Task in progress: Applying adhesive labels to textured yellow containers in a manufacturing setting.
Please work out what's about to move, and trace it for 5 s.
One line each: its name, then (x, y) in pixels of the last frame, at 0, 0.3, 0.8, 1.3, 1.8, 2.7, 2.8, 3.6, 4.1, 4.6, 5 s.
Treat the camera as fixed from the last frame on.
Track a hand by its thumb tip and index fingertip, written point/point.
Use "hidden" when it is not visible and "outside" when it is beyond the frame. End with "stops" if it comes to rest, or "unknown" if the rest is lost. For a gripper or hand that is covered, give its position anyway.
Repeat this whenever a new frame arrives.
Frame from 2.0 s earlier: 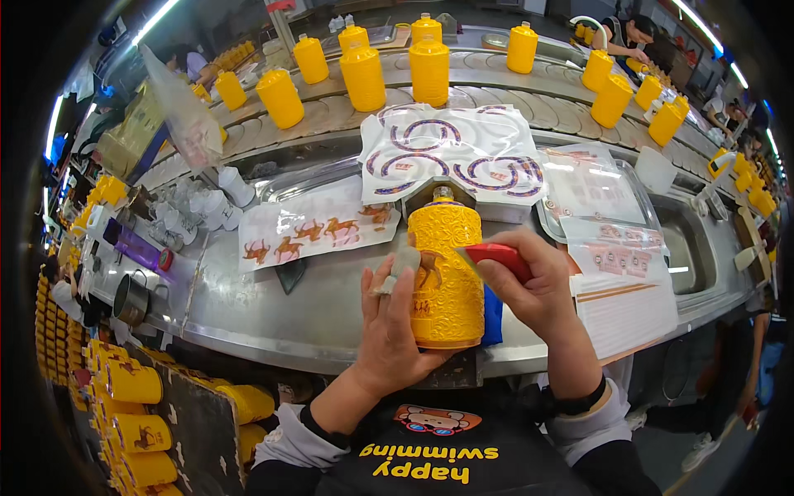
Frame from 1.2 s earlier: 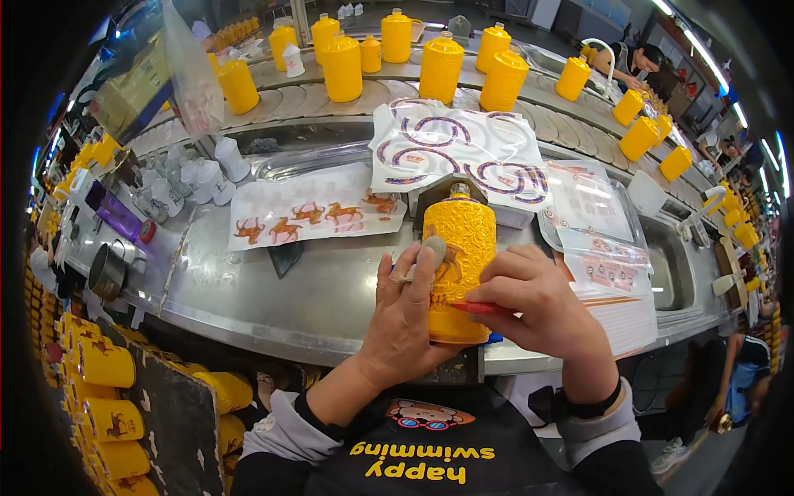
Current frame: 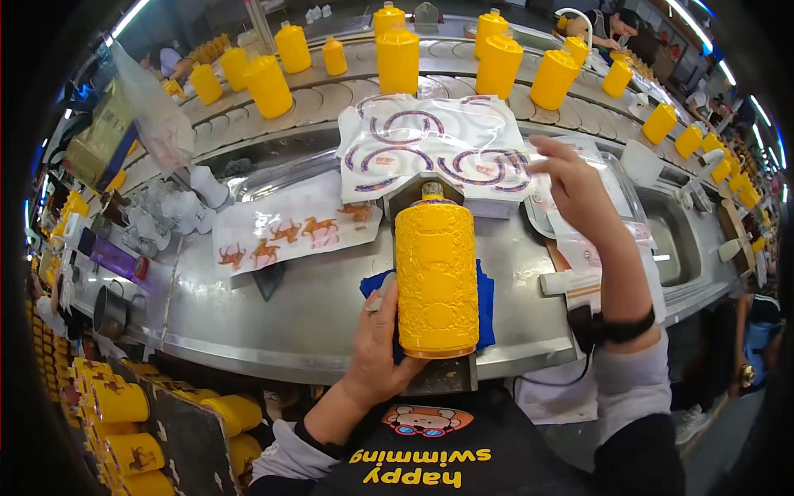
red squeegee: hidden hidden hidden hidden hidden (643, 219) (654, 222) (616, 421) (630, 354) (633, 271) (625, 203)
translucent white cover paper: hidden hidden (568, 180) (560, 180) (569, 175) (618, 174) (633, 176) (599, 375) hidden hidden hidden
left hand: (435, 351)/(395, 284) (353, 281)/(341, 249) (352, 267)/(354, 223) (361, 294)/(365, 248) (360, 309)/(358, 269) (354, 320)/(354, 286) (355, 319)/(356, 287) (378, 301)/(369, 272) (372, 303)/(375, 289) (377, 305)/(381, 294) (381, 302)/(383, 292)
right hand: (556, 178)/(535, 170) (528, 159)/(516, 152) (597, 176)/(589, 171) (550, 205)/(562, 200) (562, 199)/(563, 196) (632, 191)/(632, 194) (647, 193)/(642, 195) (629, 394)/(622, 397) (637, 209)/(624, 198) (619, 200)/(604, 194) (632, 206)/(622, 201)

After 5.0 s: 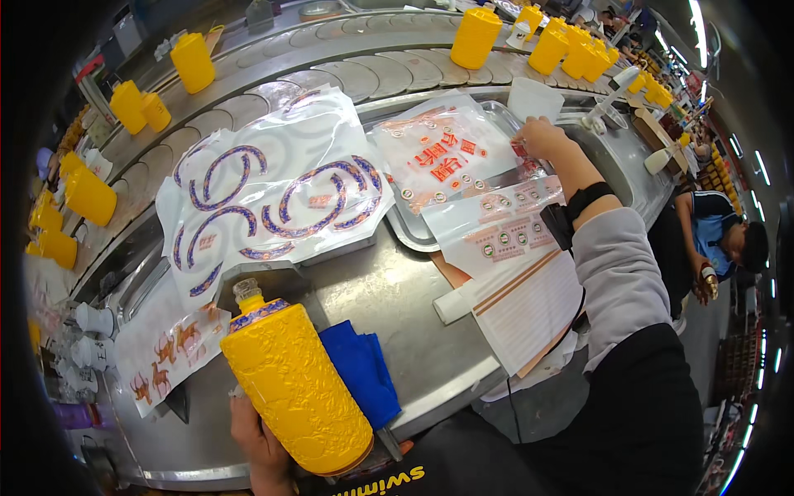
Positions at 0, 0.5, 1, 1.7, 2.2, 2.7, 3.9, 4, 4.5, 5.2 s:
textured yellow bottle: (294, 384) (294, 386) (284, 387) (280, 404) (282, 422) (290, 391) (292, 389) (291, 387) (295, 386) (288, 398)
red squeegee: (520, 149) (526, 158) hidden hidden hidden hidden (345, 337) (345, 336) (347, 340) hidden
red Chinese character decal: (502, 151) (509, 154) (490, 165) (380, 235) (293, 432) (293, 370) (298, 370) (297, 369) (299, 371) (295, 382)
left hand: (267, 403)/(267, 383) (268, 401)/(268, 387) (264, 400)/(260, 385) (350, 457)/(255, 390) (306, 453)/(239, 370) (313, 395)/(245, 336) (294, 404)/(241, 337) (294, 404)/(241, 337) (295, 404)/(244, 338) (304, 405)/(244, 342)
right hand: (530, 149)/(516, 147) (523, 145)/(536, 141) (526, 128)/(533, 129) (431, 213)/(442, 206) (302, 399)/(311, 383) (273, 321)/(289, 309) (325, 373)/(303, 281) (324, 372)/(303, 281) (325, 377)/(308, 280) (319, 382)/(275, 320)

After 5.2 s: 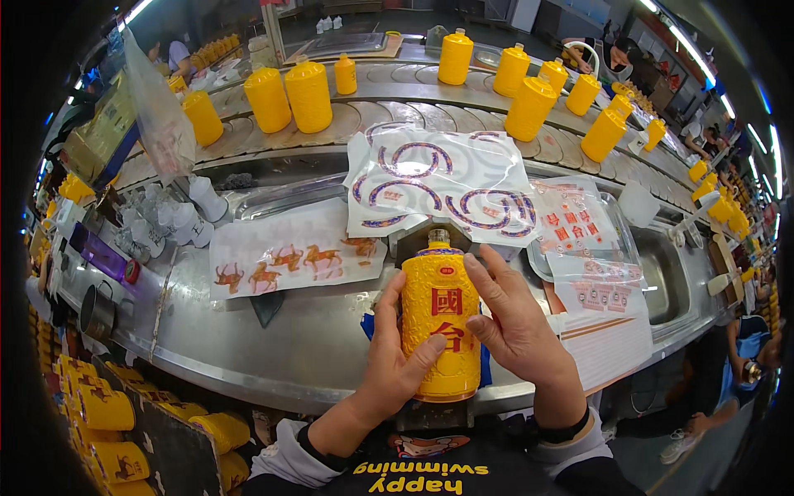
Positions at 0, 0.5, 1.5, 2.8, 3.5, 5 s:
left hand: (443, 337)/(405, 276) (444, 338)/(405, 277) (433, 333)/(406, 273) (434, 328)/(404, 272) (439, 332)/(405, 275) (441, 353)/(404, 286)
right hand: (464, 323)/(468, 260) (458, 318)/(453, 267) (464, 320)/(460, 273) (467, 325)/(464, 273) (477, 322)/(478, 263) (495, 306)/(499, 292)

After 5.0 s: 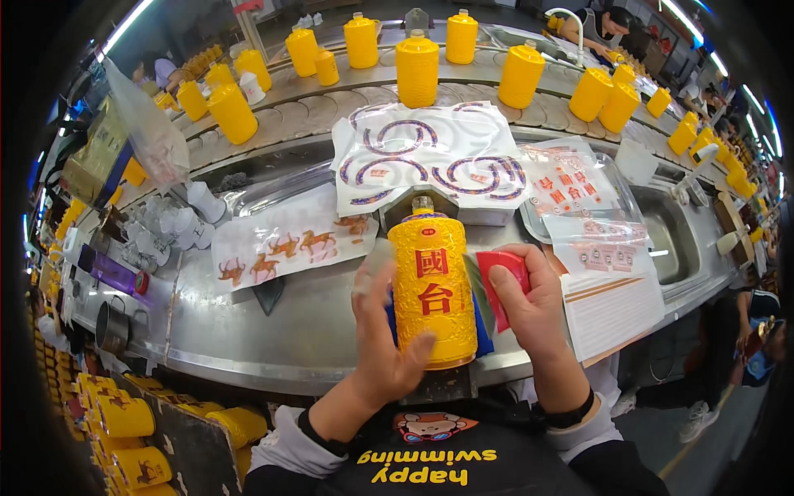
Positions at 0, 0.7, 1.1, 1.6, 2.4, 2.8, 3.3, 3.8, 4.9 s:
textured yellow bottle: (432, 288) (431, 288) (427, 290) (429, 288) (430, 291) (432, 292) (428, 286) (430, 287) (411, 292)
red squeegee: (500, 280) (480, 294) (480, 294) (482, 293) (476, 219) (465, 203) (437, 370) (511, 288) hidden
red Chinese character decal: (433, 278) (427, 281) (427, 285) (430, 285) (433, 290) (435, 291) (435, 280) (405, 273) (375, 285)
left hand: (430, 320)/(388, 256) (423, 302)/(401, 243) (410, 246)/(403, 217) (416, 274)/(414, 230) (415, 227)/(413, 211) (401, 229)/(406, 210) (376, 268)/(366, 226) (429, 373)/(379, 290) (409, 372)/(354, 305)
right hand: (486, 270)/(490, 256) (474, 282)/(477, 270) (474, 284)/(477, 270) (477, 283)/(479, 267) (471, 219)/(469, 201) (455, 207)/(456, 187) (450, 372)/(443, 365) (512, 282)/(515, 266) (641, 232)/(644, 237)

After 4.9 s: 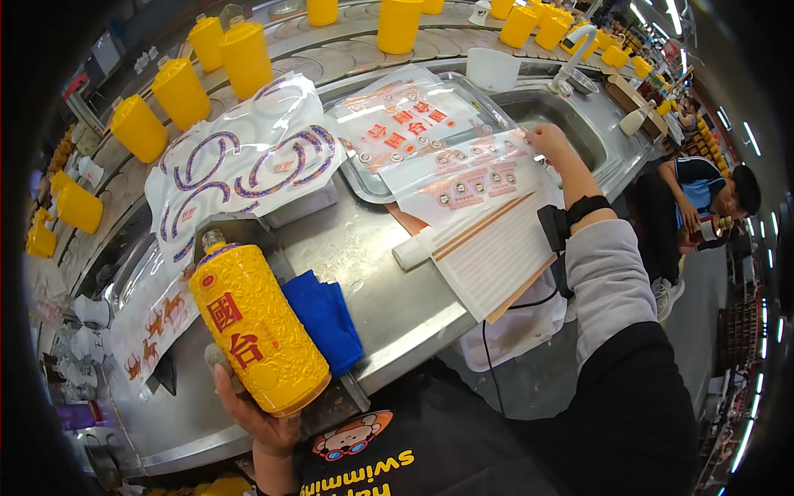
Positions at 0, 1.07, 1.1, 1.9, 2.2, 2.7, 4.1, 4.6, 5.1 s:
red squeegee: hidden (347, 276) (344, 277) hidden hidden (284, 308) (319, 325) (321, 324) (334, 336)
red Chinese character decal: (233, 326) (273, 315) (273, 315) (273, 315) (264, 300) (264, 290) stops
small round emblem decal: (517, 140) (296, 301) (294, 296) (401, 139) (308, 258) (285, 365) (287, 354) stops
left hand: (289, 409)/(212, 365) (283, 318)/(271, 310) (279, 317)/(269, 312) (228, 367)/(224, 360) (240, 370)/(231, 337) (281, 371)/(236, 332) (276, 378)/(237, 335) stops
right hand: (524, 140)/(529, 143) (316, 319)/(298, 291) (316, 323)/(299, 292) (378, 122)/(382, 117) (319, 248)/(327, 231) (296, 363)/(296, 350) (292, 354)/(311, 327) (290, 349)/(310, 323) (308, 365)/(323, 329)

